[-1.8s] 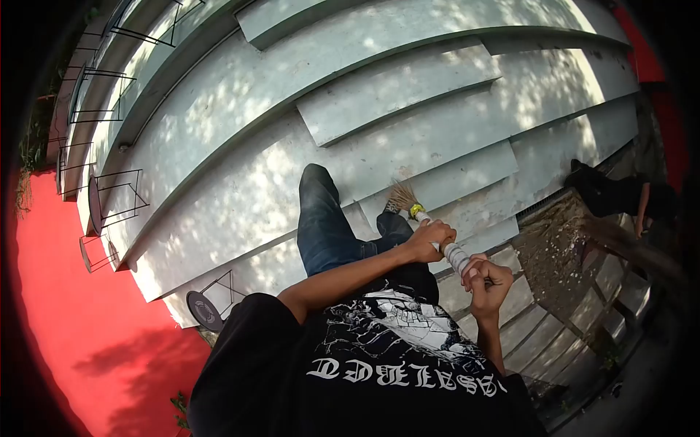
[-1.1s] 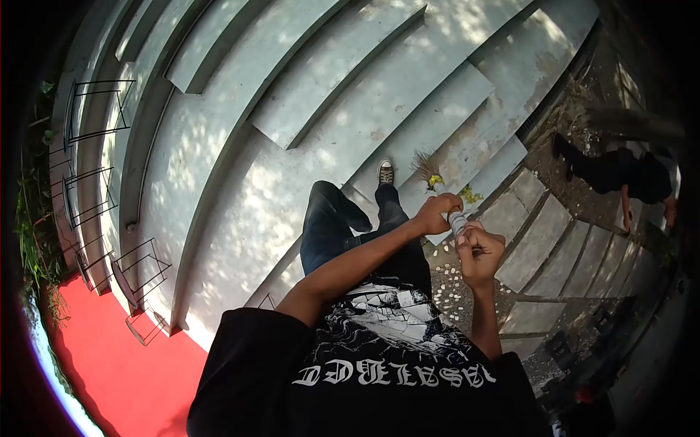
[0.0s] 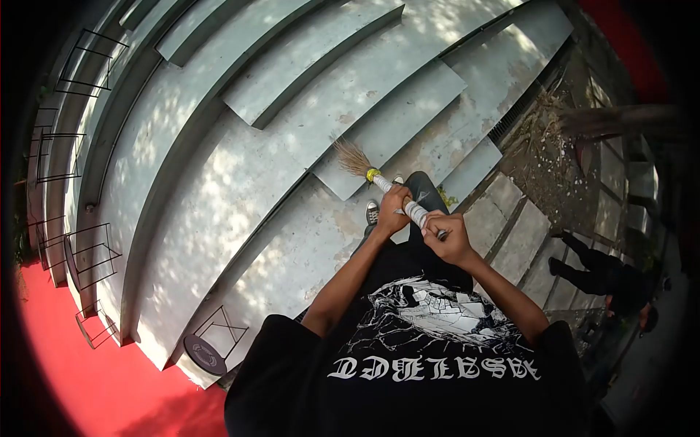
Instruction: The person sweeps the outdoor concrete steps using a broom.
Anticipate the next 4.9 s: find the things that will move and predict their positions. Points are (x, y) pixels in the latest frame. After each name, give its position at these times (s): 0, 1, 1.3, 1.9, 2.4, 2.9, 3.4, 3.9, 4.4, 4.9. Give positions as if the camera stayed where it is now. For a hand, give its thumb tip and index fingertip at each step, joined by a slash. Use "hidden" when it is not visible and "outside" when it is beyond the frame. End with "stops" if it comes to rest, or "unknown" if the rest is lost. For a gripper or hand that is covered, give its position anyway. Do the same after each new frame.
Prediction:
straw broom with yellow collar and white-wrapped handle: (389, 189) (502, 178) (529, 202) (534, 203) (528, 213) (512, 241) (514, 240) (509, 164) (519, 150) (537, 228)
left hand: (416, 212)/(409, 202) (505, 189)/(503, 186) (530, 211)/(529, 208) (528, 208)/(525, 205) (531, 214)/(529, 212) (520, 241)/(520, 237) (528, 235)/(525, 228) (514, 170)/(511, 166) (525, 143)/(522, 144) (536, 201)/(533, 205)
right hand: (423, 232)/(438, 238) (529, 206)/(534, 213) (555, 224)/(558, 228) (559, 218)/(561, 221) (555, 234)/(558, 238) (547, 264)/(550, 268) (558, 266)/(560, 270) (543, 187)/(548, 192) (566, 158)/(568, 161) (570, 223)/(574, 218)

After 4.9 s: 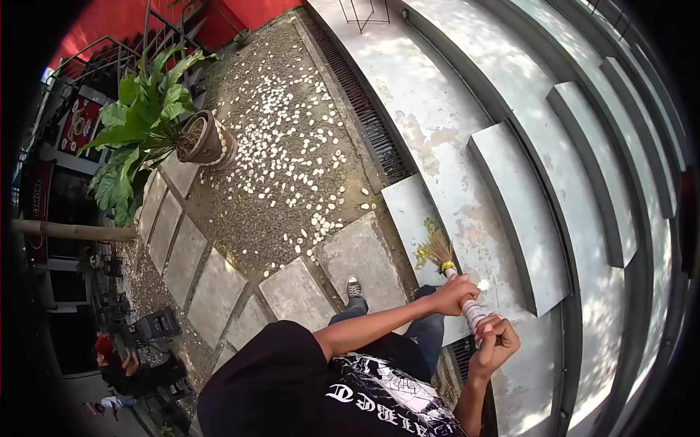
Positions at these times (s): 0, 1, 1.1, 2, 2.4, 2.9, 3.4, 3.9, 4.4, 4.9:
straw broom with yellow collar and white-wrapped handle: (455, 281) hidden hidden (277, 21) outside outside outside outside outside (343, 20)
left hand: (468, 311)/(467, 302) (92, 170)/(109, 183) (95, 145)/(112, 154) outside outside outside outside outside (368, 14)/(371, 12) (336, 42)/(343, 41)
right hand: (489, 323)/(488, 340) (303, 146)/(309, 160) (295, 114)/(302, 128) outside/(308, 4) outside outside outside outside outside (318, 10)/(313, 12)

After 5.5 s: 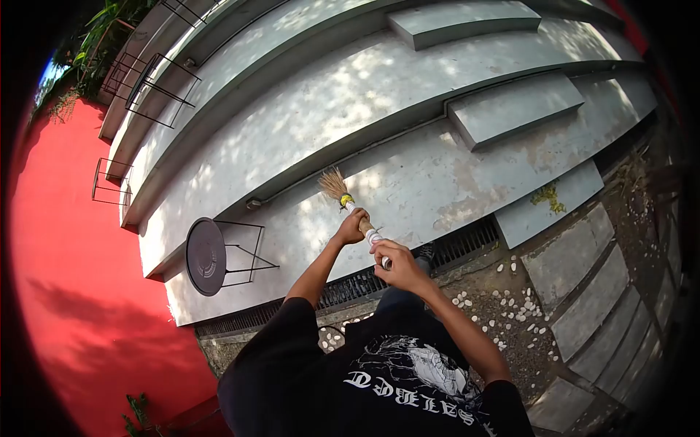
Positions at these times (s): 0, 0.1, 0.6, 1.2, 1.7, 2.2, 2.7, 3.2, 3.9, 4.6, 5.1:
straw broom with yellow collar and white-wrapped handle: (354, 212) (345, 193) (443, 178) (430, 178) (480, 183) (559, 222) (591, 216) (614, 192) (622, 164) (651, 180) (653, 200)
left hand: (371, 230)/(367, 219) (362, 214)/(357, 204) (462, 216)/(465, 202) (441, 209)/(440, 197) (481, 205)/(478, 196) (548, 244)/(552, 236) (573, 237)/(576, 229) (602, 220)/(605, 215) (614, 197)/(615, 191) (637, 201)/(638, 197) (637, 221)/(637, 213)
right hand: (377, 268)/(382, 262) (366, 240)/(369, 234) (490, 230)/(497, 228) (463, 221)/(467, 216) (530, 226)/(534, 221) (605, 275)/(609, 273) (619, 278)/(623, 277) (650, 237)/(654, 235) (662, 190)/(662, 182) (678, 212)/(678, 207) (675, 223)/(675, 222)

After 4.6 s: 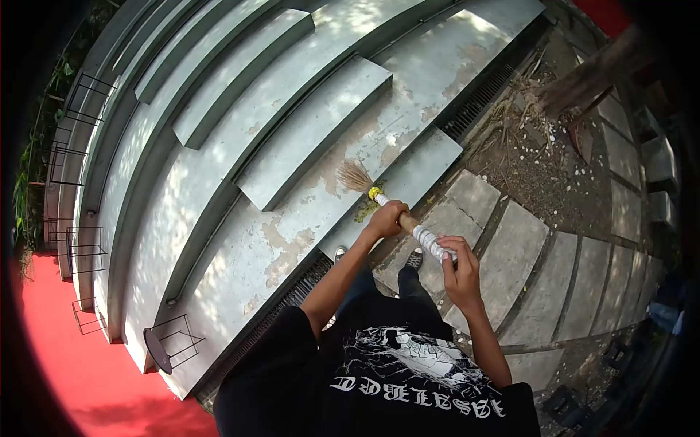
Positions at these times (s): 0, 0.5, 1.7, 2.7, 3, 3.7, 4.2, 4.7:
straw broom with yellow collar and white-wrapped handle: (387, 204) (403, 231) (373, 227) (380, 237) (379, 228) (408, 201) (397, 144) (424, 11)
left hand: (402, 224)/(406, 215) (412, 249)/(411, 237) (402, 234)/(399, 225) (406, 247)/(404, 238) (401, 239)/(398, 233) (431, 219)/(431, 211) (424, 175)/(428, 169) (449, 42)/(445, 32)
right hand: (446, 253)/(443, 245) (450, 268)/(447, 268) (416, 251)/(417, 253) (428, 273)/(428, 275) (428, 266)/(430, 268) (474, 249)/(476, 251) (457, 134)/(459, 127) (465, 3)/outside

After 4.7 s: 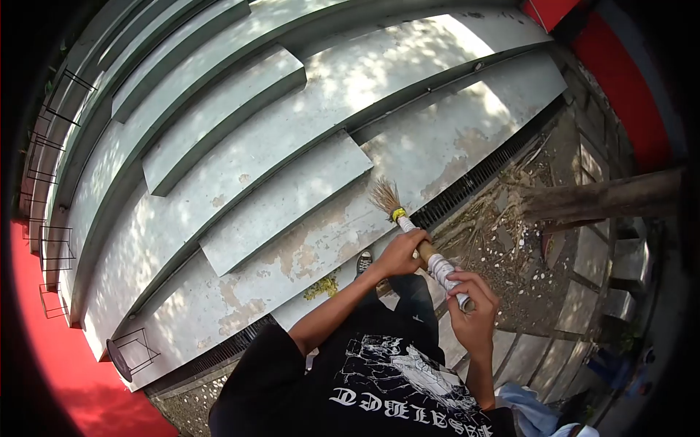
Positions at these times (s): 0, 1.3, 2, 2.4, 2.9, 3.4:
straw broom with yellow collar and white-wrapped handle: (410, 229) (483, 65) (480, 38) (518, 36) (528, 47) (560, 32)
left hand: (424, 258)/(428, 241) (488, 100)/(487, 92) (483, 63)/(484, 62) (518, 58)/(517, 54) (526, 61)/(520, 61) (561, 46)/(559, 44)
right hand: (452, 296)/(454, 294) (520, 66)/(522, 63) (512, 30)/(513, 30) (531, 36)/(532, 33) (539, 37)/(539, 37) (574, 29)/(573, 28)

